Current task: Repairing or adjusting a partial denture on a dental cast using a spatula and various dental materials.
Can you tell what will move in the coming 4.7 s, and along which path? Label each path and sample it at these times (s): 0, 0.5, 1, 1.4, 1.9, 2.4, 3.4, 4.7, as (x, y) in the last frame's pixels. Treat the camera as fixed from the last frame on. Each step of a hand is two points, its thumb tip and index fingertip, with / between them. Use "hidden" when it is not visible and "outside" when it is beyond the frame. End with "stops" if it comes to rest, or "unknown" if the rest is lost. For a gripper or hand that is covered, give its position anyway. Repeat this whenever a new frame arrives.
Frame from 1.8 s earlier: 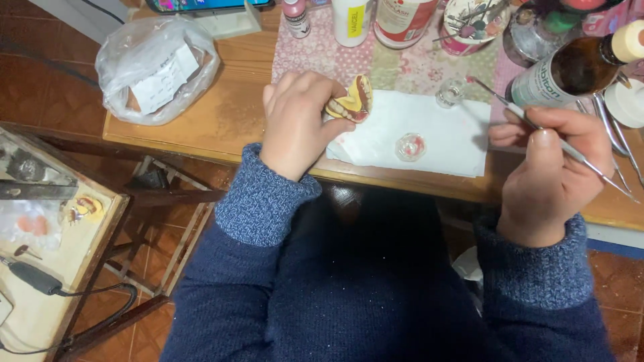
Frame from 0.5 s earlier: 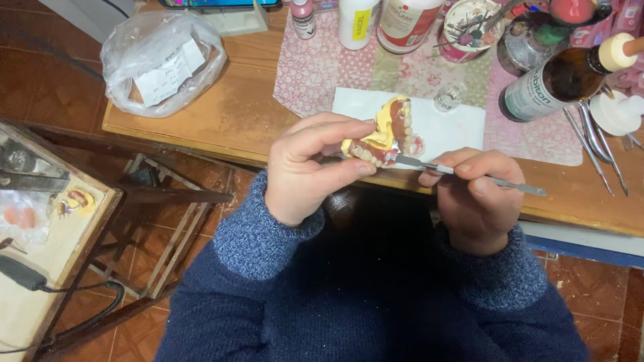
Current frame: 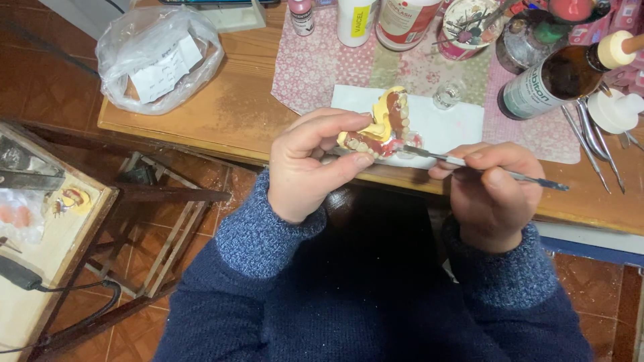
yellow dental cast with partial denture: (380, 129) (381, 126) (384, 126) (382, 127) (379, 128) (357, 95) (394, 79) (394, 76)
double-ended metal spatula: (477, 167) (491, 165) (500, 154) (501, 170) (549, 158) (498, 140) (503, 129) (503, 129)
cream dropper cap with brown rubber bulb: (620, 49) (620, 49) (620, 49) (620, 49) (620, 49) (620, 49) (620, 49) outside
left hand: (367, 159)/(366, 120) (367, 157)/(367, 117) (369, 157)/(369, 118) (367, 156)/(370, 113) (362, 146)/(368, 109) (341, 109)/(345, 77) (378, 94)/(384, 58) (379, 89)/(386, 50)
right hand: (495, 177)/(473, 171) (509, 175)/(485, 169) (532, 153)/(493, 157) (513, 177)/(488, 164) (558, 165)/(528, 147) (514, 161)/(493, 156) (479, 102)/(479, 81) outside

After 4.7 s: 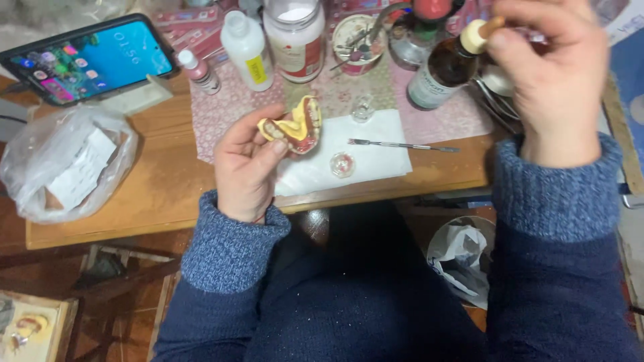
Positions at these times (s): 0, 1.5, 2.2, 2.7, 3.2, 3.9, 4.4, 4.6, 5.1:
yellow dental cast with partial denture: (294, 128) (298, 128) (299, 126) (300, 129) (306, 137) (306, 143) stops
cream dropper cap with brown rubber bulb: (479, 34) (402, 75) (612, 1) (475, 46) stops
left hand: (284, 143)/(279, 108) (288, 144)/(283, 109) (288, 142)/(283, 105) (290, 146)/(286, 110) (292, 154)/(289, 114) (294, 155)/(294, 116) (293, 156)/(293, 118) (295, 154)/(295, 117) (301, 162)/(299, 122)
right hand: (511, 40)/(513, 22) (399, 82)/(406, 76) outside/(610, 13) (439, 97)/(434, 89) (372, 130)/(368, 111) (351, 169)/(348, 168) (339, 169)/(344, 162) (340, 166)/(348, 159) (321, 175)/(331, 166)

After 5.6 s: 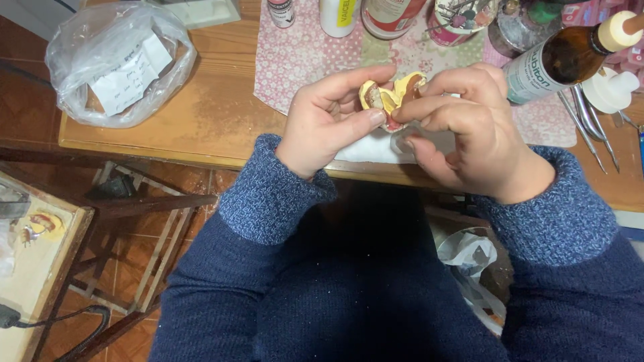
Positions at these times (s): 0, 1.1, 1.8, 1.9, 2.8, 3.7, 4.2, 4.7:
yellow dental cast with partial denture: (390, 99) (383, 94) (384, 93) (385, 91) (387, 91) (388, 89) (371, 94) (403, 88)
double-ended metal spatula: (461, 126) (461, 126) (461, 126) (461, 126) (461, 126) (461, 126) (461, 126) (513, 130)
left hand: (379, 117)/(389, 70) (373, 106)/(382, 61) (370, 104)/(378, 60) (368, 105)/(376, 61) (370, 105)/(376, 59) (372, 103)/(378, 58) (357, 104)/(359, 72) (385, 124)/(387, 81)
right hand: (408, 133)/(430, 122) (422, 136)/(438, 128) (420, 119)/(457, 108) (400, 132)/(441, 115) (409, 128)/(439, 113) (417, 128)/(439, 120) (507, 110)/(519, 97) (507, 155)/(497, 142)

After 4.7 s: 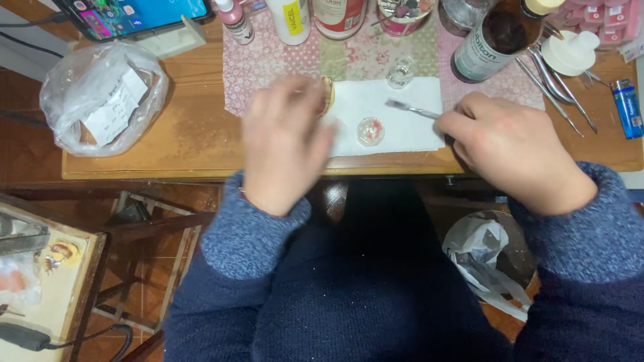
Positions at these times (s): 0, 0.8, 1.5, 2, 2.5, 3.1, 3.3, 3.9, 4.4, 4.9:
yellow dental cast with partial denture: (326, 96) (326, 96) (326, 96) (326, 96) (326, 96) (326, 96) (313, 104) (309, 115) (339, 174) (344, 186)
double-ended metal spatula: (433, 116) (443, 173) (442, 172) (446, 168) (442, 183) (467, 98) (467, 98) (486, 121) (420, 156) (415, 159)
left hand: (331, 125)/(321, 85) (368, 142)/(377, 110) (374, 140)/(379, 112) (374, 137)/(381, 114) (378, 146)/(364, 116) (317, 144)/(292, 81) (313, 139)/(301, 80) (315, 137)/(301, 82) (322, 189)/(326, 121) (323, 195)/(334, 130)
right hand: (457, 138)/(444, 126) (418, 162)/(410, 154) (415, 160)/(409, 152) (413, 154)/(412, 146) (415, 177)/(413, 162) (447, 89)/(440, 85) (449, 90)/(441, 91) (510, 121)/(484, 117) (445, 153)/(427, 153) (435, 160)/(419, 163)

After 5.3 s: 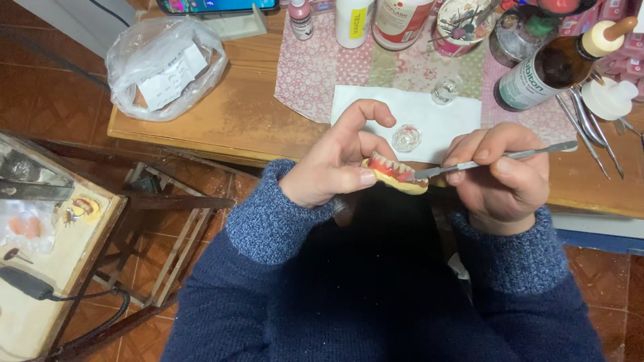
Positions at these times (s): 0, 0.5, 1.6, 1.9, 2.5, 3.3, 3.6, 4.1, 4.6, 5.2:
yellow dental cast with partial denture: (395, 175) (394, 174) (387, 154) (384, 127) (395, 115) (388, 118) (386, 124) (389, 131) (382, 137) (382, 136)
double-ended metal spatula: (491, 161) (486, 161) (537, 130) (523, 113) (507, 109) (504, 77) (516, 87) (498, 133) (474, 130) (468, 135)
left hand: (375, 176)/(389, 121) (373, 176)/(388, 124) (360, 162)/(369, 111) (350, 136)/(351, 89) (359, 129)/(356, 80) (360, 134)/(354, 85) (362, 140)/(359, 90) (365, 146)/(364, 95) (366, 151)/(367, 97) (366, 152)/(367, 97)
right hand: (501, 166)/(481, 167) (497, 162)/(478, 165) (580, 146)/(547, 142) (530, 203)/(513, 113) (498, 129)/(496, 110) (524, 106)/(528, 96) (512, 114)/(524, 84) (504, 138)/(477, 134) (483, 125)/(458, 136) (479, 129)/(453, 139)

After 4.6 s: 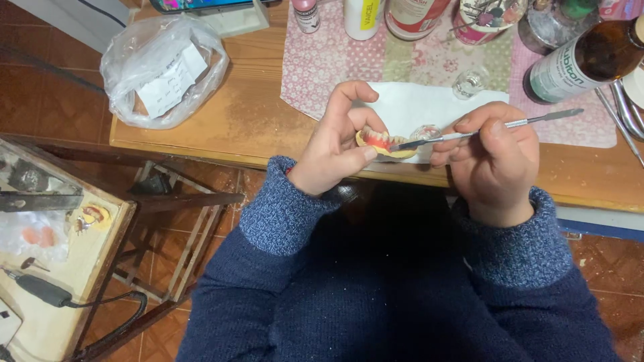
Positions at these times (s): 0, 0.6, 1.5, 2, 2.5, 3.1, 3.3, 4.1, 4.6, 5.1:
double-ended metal spatula: (486, 130) (480, 135) (482, 126) (579, 115) (492, 119) stops
right hand: (496, 122)/(468, 134) (491, 127)/(463, 137) (498, 115)/(471, 126) (544, 162)/(571, 64) (487, 129)/(485, 122) (474, 96)/(480, 80) (448, 156)/(461, 167) (423, 170)/(436, 171) (426, 172)/(433, 172) (430, 164)/(454, 164)

